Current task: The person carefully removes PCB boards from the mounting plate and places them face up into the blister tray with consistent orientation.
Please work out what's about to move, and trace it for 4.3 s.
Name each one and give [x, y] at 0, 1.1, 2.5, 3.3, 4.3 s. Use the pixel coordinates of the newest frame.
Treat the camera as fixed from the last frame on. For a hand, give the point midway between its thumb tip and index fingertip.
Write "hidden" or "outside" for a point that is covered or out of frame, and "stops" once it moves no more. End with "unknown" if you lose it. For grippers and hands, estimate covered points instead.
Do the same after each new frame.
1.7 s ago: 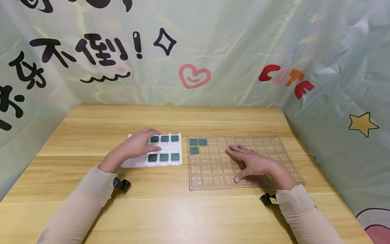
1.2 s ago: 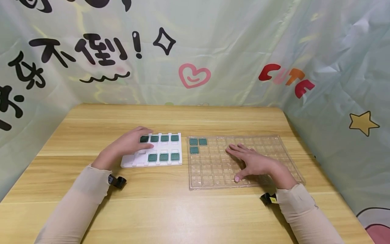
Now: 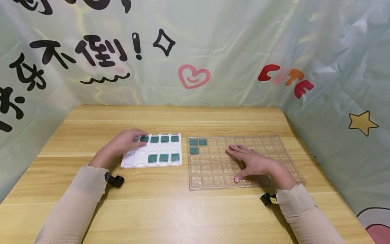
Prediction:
green square PCB board: [144, 139] [144, 138] [147, 134] [163, 135] [180, 135]
left hand: [149, 140] [149, 139] [152, 135] [169, 137] [186, 137]

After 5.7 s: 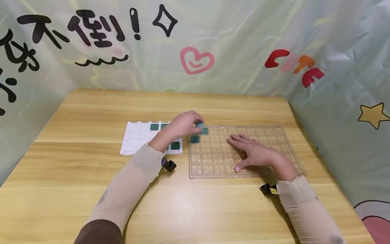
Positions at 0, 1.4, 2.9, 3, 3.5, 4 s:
green square PCB board: [199, 125] [204, 137] [206, 139] stops
left hand: [206, 126] [211, 139] [213, 142] stops

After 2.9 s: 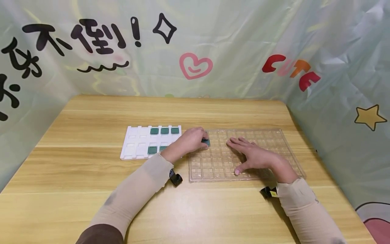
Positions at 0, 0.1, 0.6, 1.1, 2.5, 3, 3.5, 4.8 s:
left hand: [212, 145] [212, 145] [211, 146] [211, 146] [211, 144] [204, 144] [194, 141] [167, 131]

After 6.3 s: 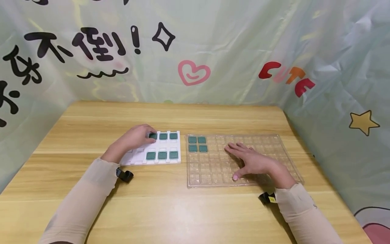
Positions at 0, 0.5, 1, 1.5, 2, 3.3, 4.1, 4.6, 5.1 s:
green square PCB board: [153, 136] [153, 135] [154, 132] [157, 130] [164, 131] [188, 136] [193, 146] [192, 151] [192, 154]
left hand: [158, 137] [158, 136] [159, 133] [162, 132] [170, 133] [195, 139] [200, 149] [200, 155] [199, 157]

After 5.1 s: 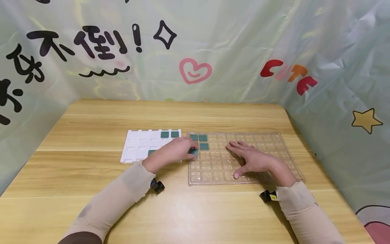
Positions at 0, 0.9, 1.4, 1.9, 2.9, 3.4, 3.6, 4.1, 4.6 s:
left hand: [201, 156] [200, 157] [200, 157] [200, 157] [201, 157] [200, 156] [196, 154] [185, 151] [175, 151]

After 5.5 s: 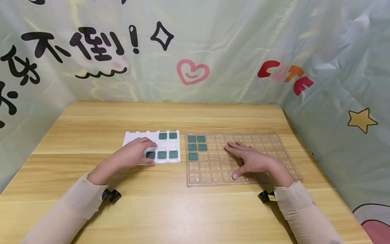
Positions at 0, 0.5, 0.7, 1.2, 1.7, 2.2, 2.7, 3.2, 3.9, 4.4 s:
green square PCB board: [151, 155] [151, 155] [150, 155] [150, 155] [151, 155] [150, 155] [151, 154] [151, 153] [156, 150] [164, 145]
left hand: [158, 155] [156, 158] [156, 158] [155, 158] [155, 157] [155, 157] [155, 157] [156, 155] [161, 152] [169, 149]

